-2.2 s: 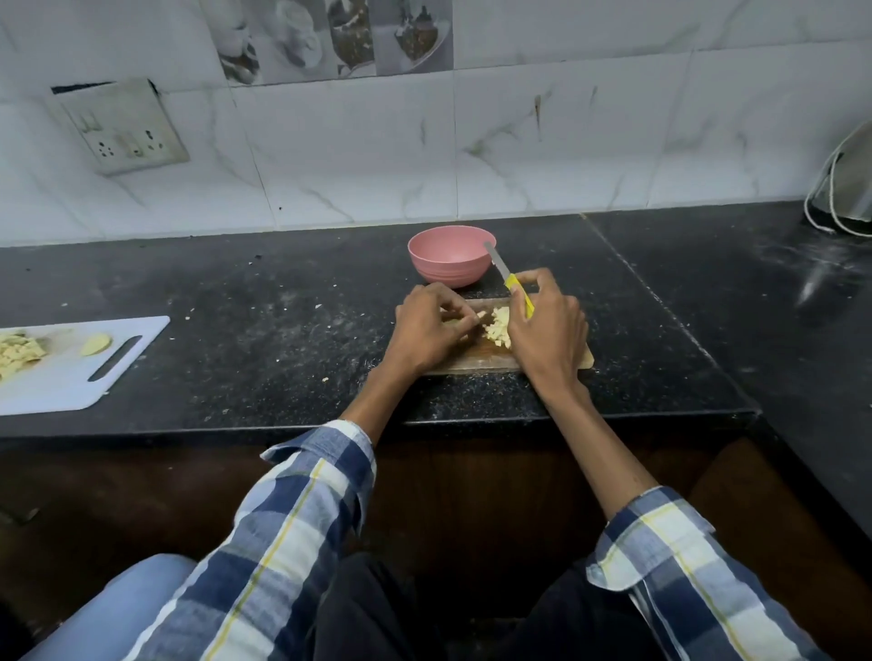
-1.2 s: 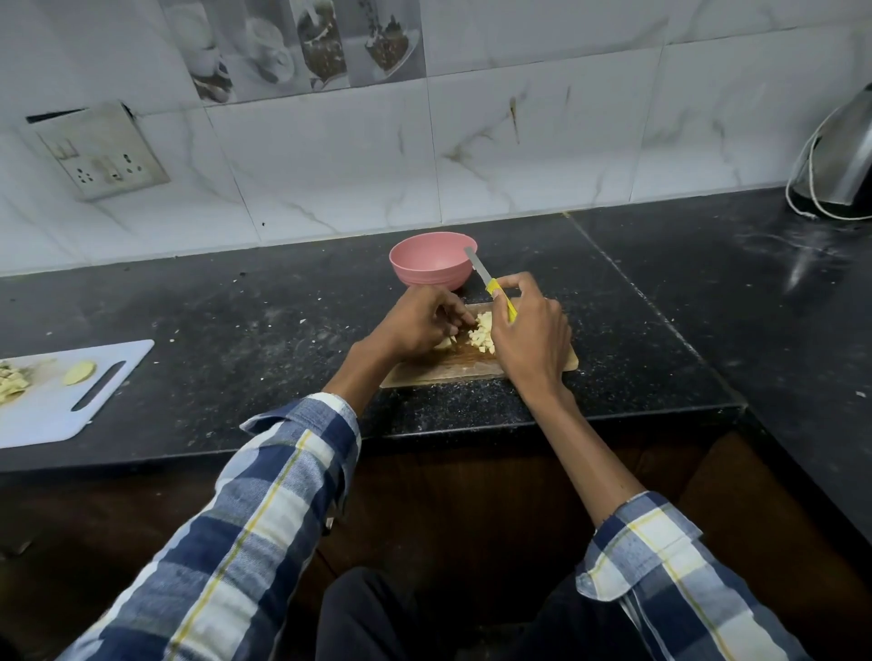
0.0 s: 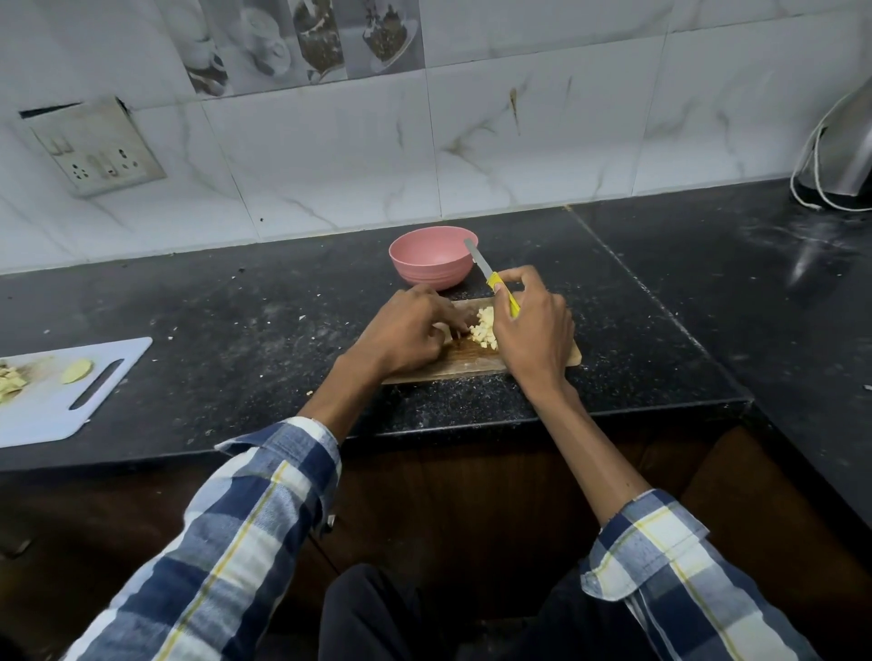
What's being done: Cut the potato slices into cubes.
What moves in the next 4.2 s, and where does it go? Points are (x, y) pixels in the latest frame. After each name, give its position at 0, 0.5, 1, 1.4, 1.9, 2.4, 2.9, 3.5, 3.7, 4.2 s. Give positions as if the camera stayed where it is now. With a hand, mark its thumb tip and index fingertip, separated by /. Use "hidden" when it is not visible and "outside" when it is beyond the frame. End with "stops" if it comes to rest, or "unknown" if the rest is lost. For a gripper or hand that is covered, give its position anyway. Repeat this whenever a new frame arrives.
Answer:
yellow-handled knife: (493, 278) (492, 279) (491, 280) (471, 300) (467, 339) (456, 335) (484, 334) (457, 336) (469, 342) (453, 334)
left hand: (429, 334)/(466, 328) (424, 338)/(457, 331) (443, 345)/(445, 328) (446, 341)/(442, 326) (449, 339)/(449, 335) (451, 336)/(443, 339) (447, 341)/(445, 328) (447, 343)/(435, 332) (447, 343)/(437, 330) (441, 346)/(435, 332)
right hand: (501, 286)/(504, 281) (502, 286)/(505, 282) (501, 287)/(504, 283) (479, 306)/(484, 296) (472, 345)/(477, 331) (462, 350)/(461, 328) (489, 333)/(483, 321) (462, 337)/(465, 322) (481, 348)/(481, 324) (458, 336)/(460, 325)

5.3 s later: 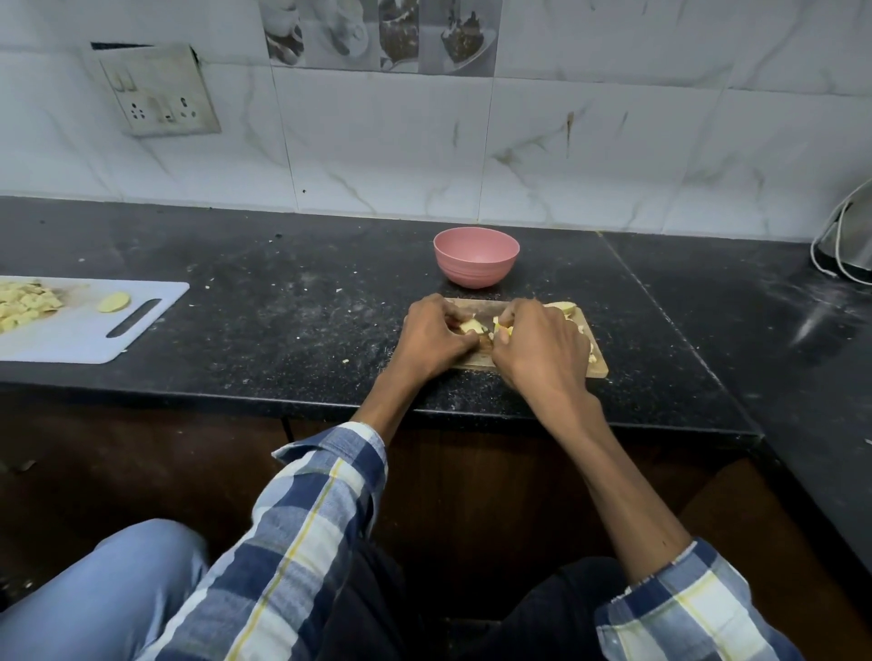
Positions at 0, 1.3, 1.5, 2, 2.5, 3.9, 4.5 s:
yellow-handled knife: (496, 333) (485, 324) (487, 325) (504, 330) (484, 326) (592, 258) (567, 267)
left hand: (473, 339)/(468, 325) (470, 337)/(464, 330) (469, 337)/(464, 332) (465, 335)/(464, 328) (460, 335)/(467, 331) (471, 305)/(476, 308) (539, 280)/(552, 294)
right hand: (505, 330)/(508, 319) (490, 326)/(493, 315) (488, 331)/(496, 314) (511, 329)/(515, 321) (492, 330)/(493, 321) (602, 272)/(588, 284) (579, 276)/(567, 289)

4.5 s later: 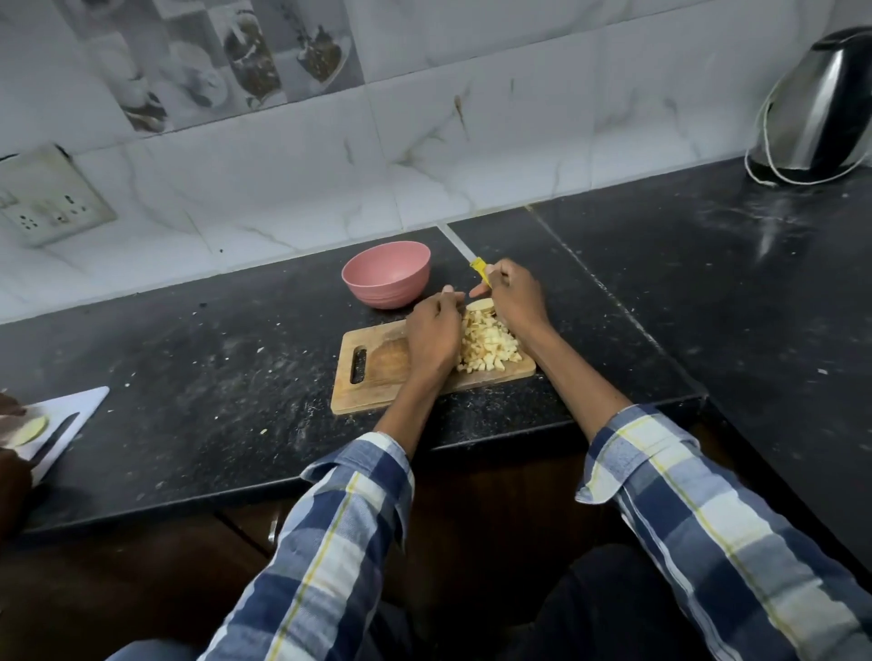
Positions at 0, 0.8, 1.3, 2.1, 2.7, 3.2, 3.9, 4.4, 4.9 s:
yellow-handled knife: (477, 263) (482, 260) (483, 259) (484, 261) (484, 260) (488, 258) (503, 256) (503, 256) (482, 243)
potato slice: (481, 304) (481, 304) (481, 304) (481, 304) (481, 304) (481, 304) (496, 302) (491, 303) (420, 305)
left hand: (446, 287)/(468, 295) (440, 291)/(462, 291) (396, 267)/(455, 279) (415, 317)/(426, 313) (438, 354)/(440, 339) (490, 302)/(483, 297) (495, 301)/(487, 299) (501, 282)/(489, 294) (416, 284)/(416, 318)
right hand: (492, 269)/(483, 286) (495, 265)/(486, 283) (498, 266)/(490, 283) (497, 268)/(488, 284) (497, 268)/(489, 284) (499, 267)/(492, 286) (513, 264)/(505, 280) (513, 262)/(505, 283) (494, 254)/(486, 271)

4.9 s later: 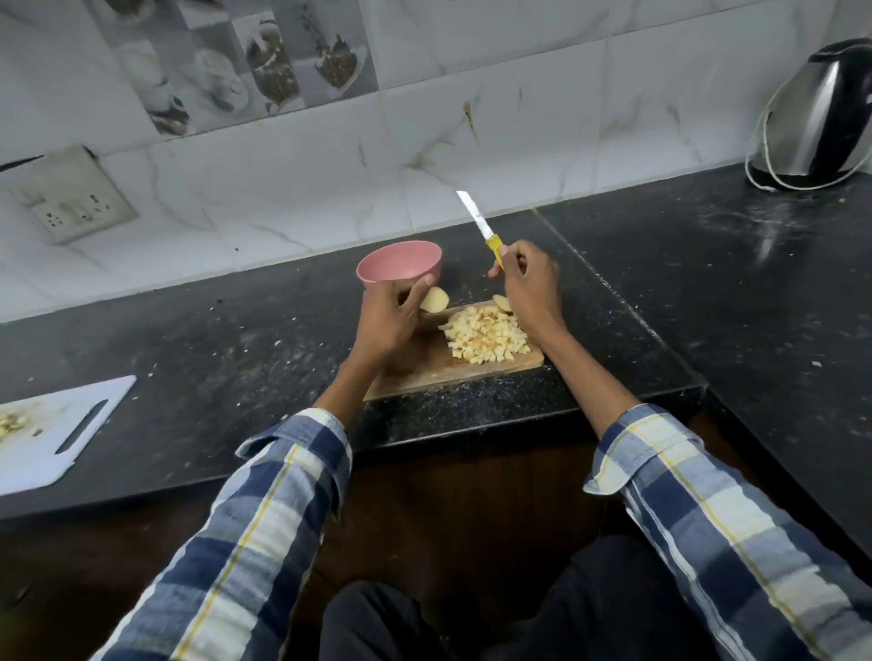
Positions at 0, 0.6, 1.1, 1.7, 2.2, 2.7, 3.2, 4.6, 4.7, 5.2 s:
yellow-handled knife: (493, 241) (427, 316) (435, 315) (420, 336) (428, 355) (415, 339) (417, 354) (406, 340) stops
potato slice: (433, 300) (417, 336) (415, 335) stops
left hand: (430, 279)/(430, 312) (407, 339)/(398, 326) (426, 340)/(411, 330) (414, 346)/(404, 339) (414, 346)/(404, 340) (409, 350)/(400, 340) (409, 349)/(404, 341) (398, 353)/(401, 346) stops
right hand: (505, 251)/(497, 268) (441, 305)/(446, 299) (450, 311)/(451, 309) (422, 339)/(423, 326) (435, 359)/(431, 343) (418, 342)/(419, 330) (423, 365)/(422, 348) (410, 345)/(411, 333) (409, 345)/(409, 336) (411, 357)/(410, 331)

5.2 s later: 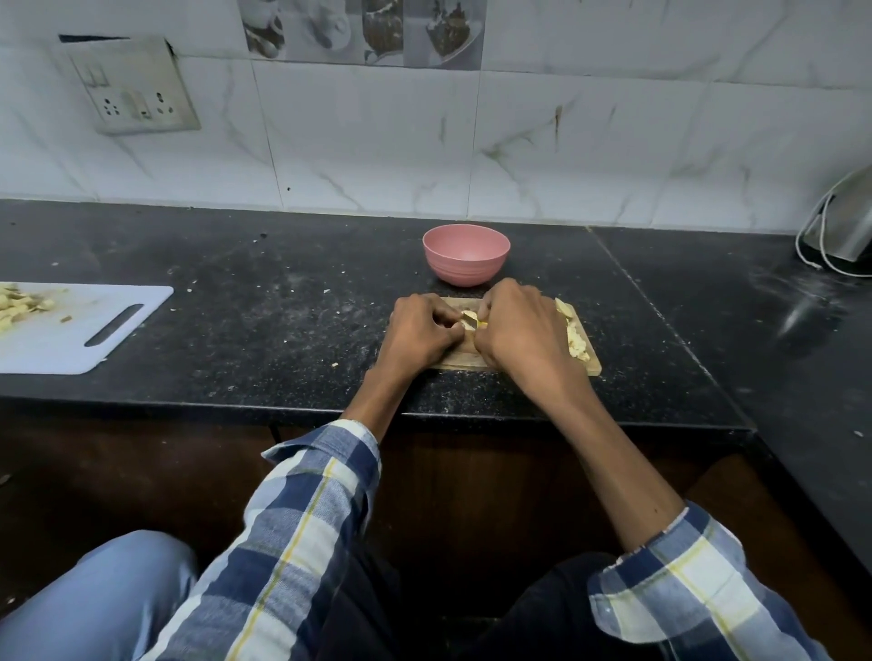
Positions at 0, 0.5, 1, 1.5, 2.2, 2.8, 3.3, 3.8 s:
yellow-handled knife: (480, 324) (490, 320) (477, 326) (488, 337) (527, 307) (511, 334) (508, 331) (496, 323)
left hand: (458, 332)/(462, 325) (453, 329)/(458, 324) (447, 331)/(459, 333) (446, 329)/(458, 331) (461, 328)/(483, 314) (465, 335)/(465, 314) (468, 329)/(469, 312) (464, 331)/(465, 328)
right hand: (485, 336)/(488, 311) (495, 326)/(498, 314) (482, 330)/(483, 322) (490, 346)/(496, 328) (536, 310)/(534, 300) (517, 335)/(519, 325) (515, 334)/(517, 320) (503, 328)/(501, 319)

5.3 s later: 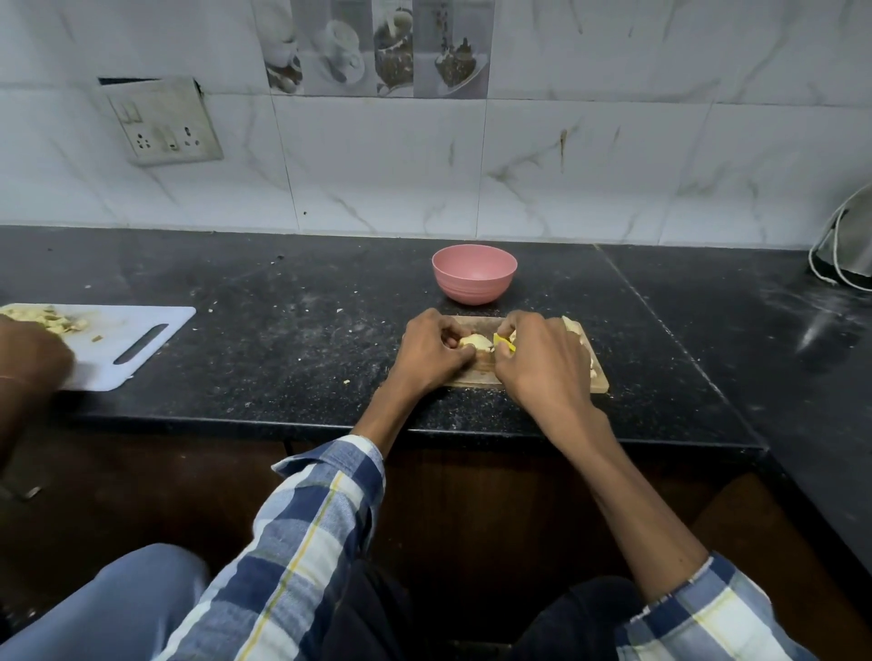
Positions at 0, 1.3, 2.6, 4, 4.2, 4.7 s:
yellow-handled knife: (497, 339) (489, 346) (494, 362) (481, 363) (485, 371) (492, 384)
right hand: (503, 342)/(503, 332) (491, 347)/(495, 337) (498, 362)/(503, 350) (485, 367)/(486, 358) (487, 378)/(490, 362) (494, 391)/(498, 366)

